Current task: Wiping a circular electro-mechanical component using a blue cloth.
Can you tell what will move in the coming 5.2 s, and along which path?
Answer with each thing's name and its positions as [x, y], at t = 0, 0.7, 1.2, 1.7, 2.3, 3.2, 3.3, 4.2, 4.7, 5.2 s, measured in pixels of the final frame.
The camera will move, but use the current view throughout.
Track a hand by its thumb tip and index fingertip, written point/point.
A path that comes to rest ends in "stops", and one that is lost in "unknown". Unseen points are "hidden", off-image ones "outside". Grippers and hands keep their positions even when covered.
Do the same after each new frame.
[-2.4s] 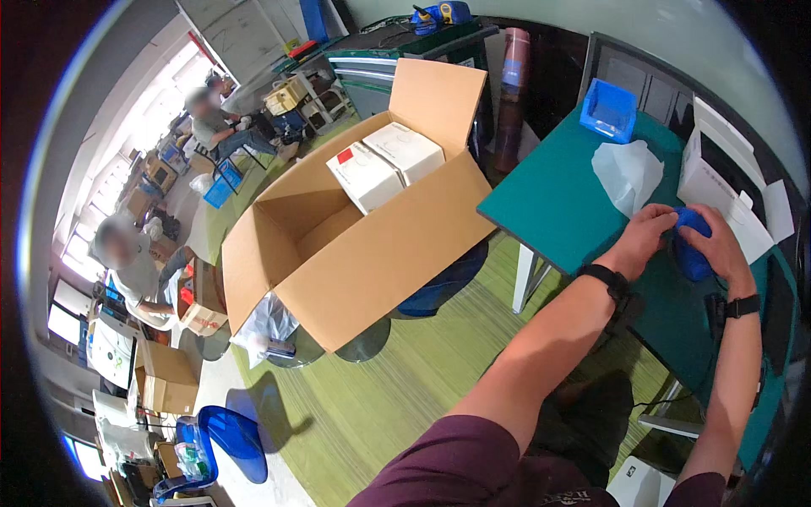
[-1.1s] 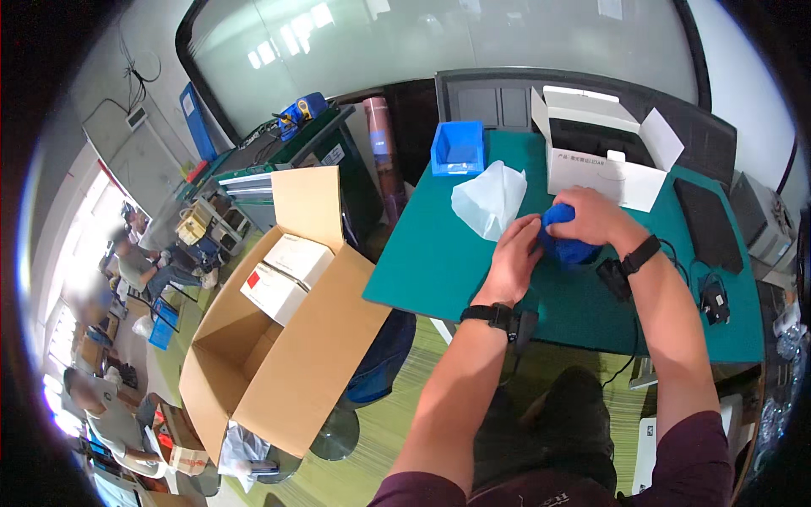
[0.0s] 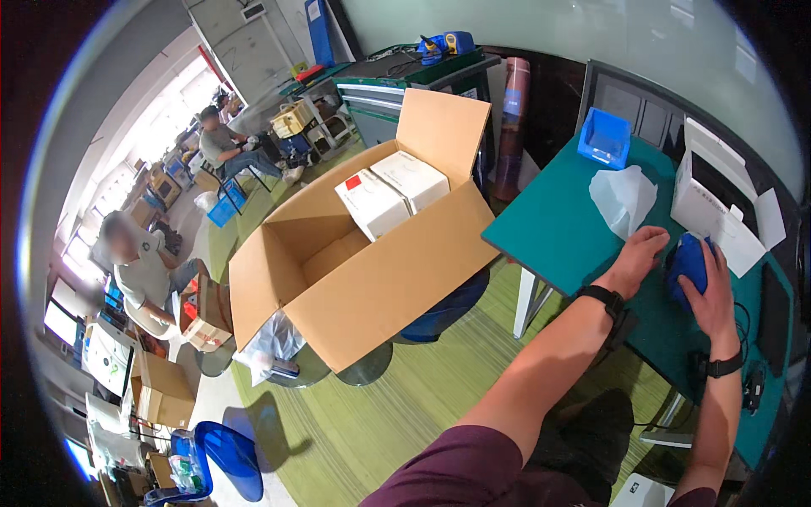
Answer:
blue cloth: [687, 266] [684, 253] [697, 250] [690, 263] [679, 262] [688, 272] [689, 276] [720, 271] [686, 254] [691, 253]
round silver sensor unit: [670, 269] [679, 274] [683, 267] [678, 253] [678, 253] [678, 253] [678, 255] [680, 257] [665, 257] [675, 278]
left hand: [666, 236]/[668, 233] [665, 234]/[668, 232] [666, 235]/[668, 232] [665, 235]/[667, 231] [664, 233]/[668, 229] [655, 238]/[656, 230] [652, 235]/[655, 229] [648, 225]/[648, 224] [651, 231]/[653, 230] [651, 231]/[652, 227]
right hand: [689, 279]/[707, 242] [681, 232]/[689, 232] [706, 242]/[705, 239] [686, 282]/[708, 238] [680, 253]/[681, 233] [680, 293]/[704, 241] [681, 294]/[705, 242] [728, 261]/[731, 254] [673, 273]/[693, 233] [683, 262]/[690, 232]

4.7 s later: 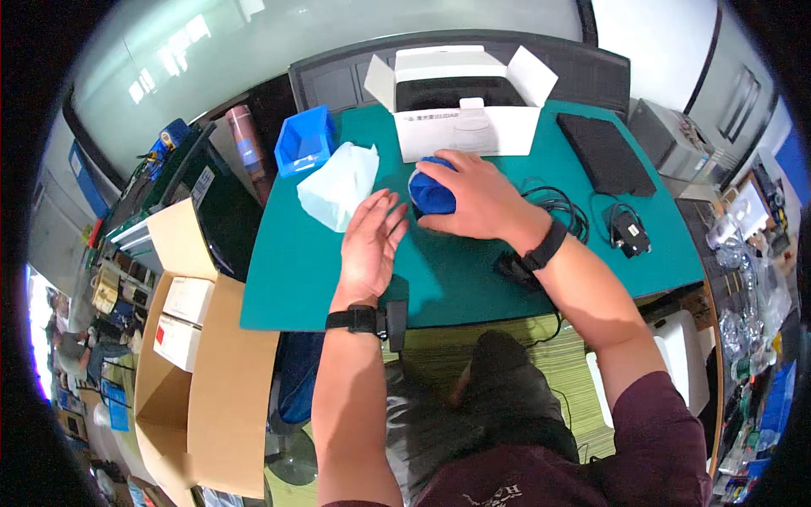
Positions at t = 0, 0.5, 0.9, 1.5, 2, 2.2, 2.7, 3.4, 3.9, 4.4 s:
blue cloth: [433, 189] [432, 187] [446, 201] [458, 200] [443, 197] [444, 201] [411, 194] [428, 203] [413, 183] [435, 180]
round silver sensor unit: [418, 205] [439, 219] [438, 222] [437, 226] [439, 193] hidden hidden hidden hidden [454, 153]
left hand: [377, 199]/[388, 192] [377, 200]/[384, 191] [452, 148]/[426, 126] [469, 161]/[453, 155] [441, 171]/[424, 161] [431, 179]/[412, 166] [475, 177]/[465, 154] [475, 183]/[457, 167] [475, 203]/[473, 176] [466, 215]/[458, 170]
right hand: [431, 217]/[428, 163] [426, 203]/[417, 168] [439, 176]/[444, 169] [476, 148]/[472, 149] [455, 169]/[455, 163] [449, 171]/[449, 163] [479, 144]/[469, 160] [473, 143]/[478, 152] [473, 146]/[477, 149] [470, 149]/[475, 151]

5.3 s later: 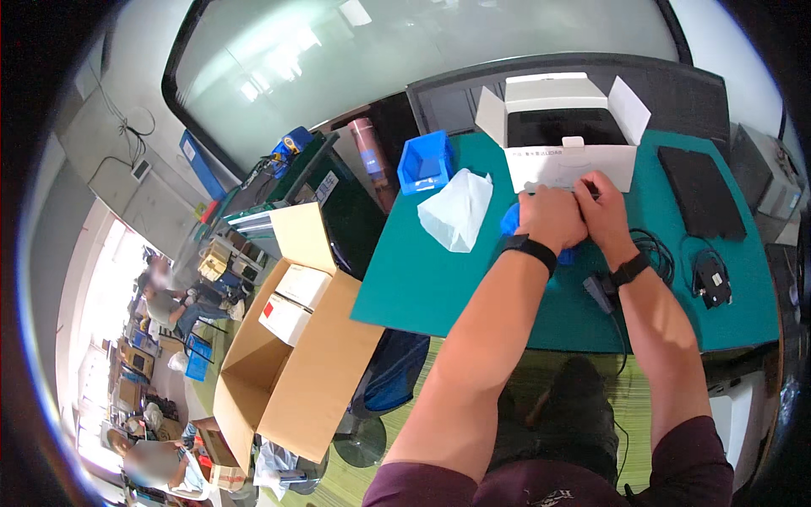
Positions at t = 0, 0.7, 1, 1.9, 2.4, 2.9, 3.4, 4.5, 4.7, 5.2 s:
blue cloth: [517, 223] [553, 232] [561, 236] [557, 243] [561, 223] [568, 237] [514, 223] [456, 151] [453, 151] [497, 252]
round silver sensor unit: [532, 190] [555, 207] hidden hidden hidden hidden hidden hidden hidden hidden
left hand: [575, 223]/[565, 213] [567, 244]/[548, 245] [567, 224]/[549, 196] [578, 210]/[563, 204] [571, 229]/[551, 193] [572, 223]/[555, 198] [576, 221]/[571, 210] [546, 235]/[545, 216] [549, 230]/[548, 212] [535, 210]/[533, 190]
right hand: [577, 183]/[582, 185] [575, 179]/[575, 184] [574, 181]/[574, 188] [582, 175]/[579, 173] [580, 174]/[576, 174] [577, 179]/[574, 177] [569, 190]/[569, 184] [515, 199]/[526, 188] [521, 199]/[531, 185] [538, 199]/[549, 188]

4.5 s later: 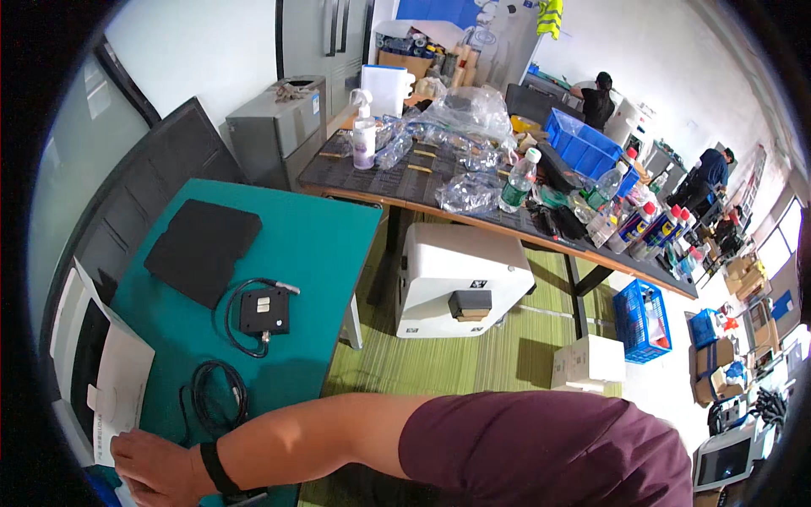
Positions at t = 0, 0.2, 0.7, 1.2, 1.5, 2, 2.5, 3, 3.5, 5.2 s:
blue cloth: hidden hidden outside [167, 462] [180, 483] [193, 471] [167, 490] [175, 489] [180, 498] [175, 478]
left hand: [185, 450]/[167, 440] [180, 444]/[163, 434] [157, 454]/[139, 443] [181, 460]/[135, 452] [195, 480]/[142, 471] [180, 458]/[136, 438] [158, 435]/[144, 424] [159, 432]/[122, 411] [150, 433]/[128, 429] [152, 422]/[146, 418]
right hand: [141, 489]/[132, 473] [141, 488]/[129, 469] [140, 480]/[130, 463] [135, 454]/[122, 438] [141, 465]/[126, 450] [140, 465]/[128, 454] [134, 453]/[124, 440] [137, 450]/[126, 438] [137, 445]/[126, 435] [131, 426]/[130, 421]

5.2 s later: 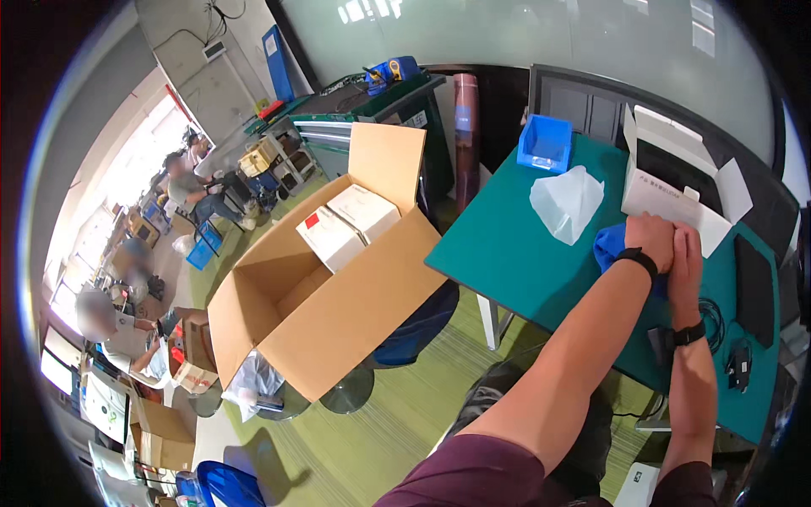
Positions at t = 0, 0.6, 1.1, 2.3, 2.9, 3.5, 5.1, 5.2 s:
blue cloth: [612, 247] [608, 244] [603, 245] [609, 246] [596, 255] [638, 284] [618, 238] [619, 238]
left hand: [665, 245]/[662, 237] [661, 248]/[658, 235] [648, 257]/[650, 231] [664, 247]/[658, 244] [654, 248]/[646, 233] [652, 282]/[636, 224] [668, 271]/[666, 261] [667, 270]/[665, 260]
right hand: [680, 232]/[674, 226] [674, 236]/[673, 222] [665, 239]/[664, 223] [676, 232]/[670, 221] [665, 238]/[666, 225] [673, 230]/[670, 218] [687, 234]/[681, 222] [685, 236]/[680, 223]

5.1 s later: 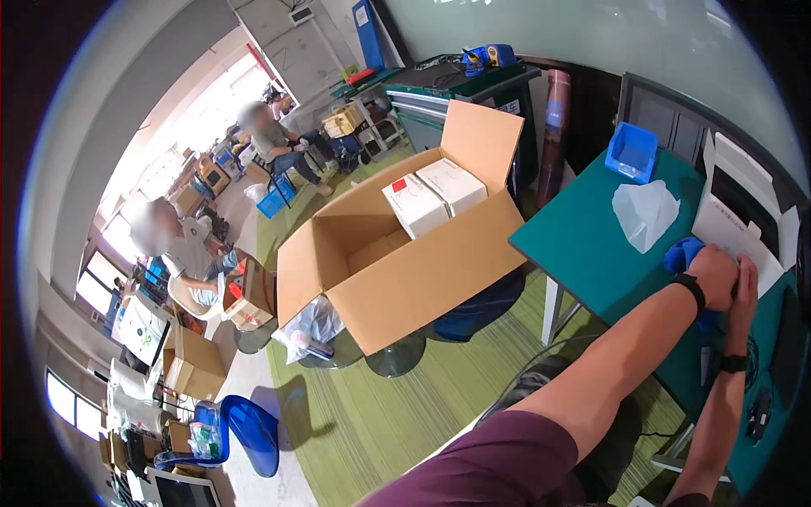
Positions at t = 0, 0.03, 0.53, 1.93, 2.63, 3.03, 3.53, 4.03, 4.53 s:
blue cloth: [683, 256] [683, 256] [669, 263] [702, 276] [685, 284] [690, 286] [690, 274] [691, 274] [700, 275]
left hand: [721, 299]/[721, 289] [720, 299]/[721, 288] [718, 288]/[712, 259] [703, 305]/[703, 251] [722, 283]/[719, 265] [699, 224]/[698, 225] [631, 290]/[622, 253] [639, 295]/[629, 259] [649, 298]/[635, 257]
right hand: [744, 268]/[741, 255] [742, 269]/[739, 255] [739, 264]/[734, 255] [734, 261]/[731, 254] [740, 264]/[733, 255] [700, 283]/[710, 250] [699, 296]/[715, 250] [690, 274]/[701, 236] [704, 284]/[712, 236]

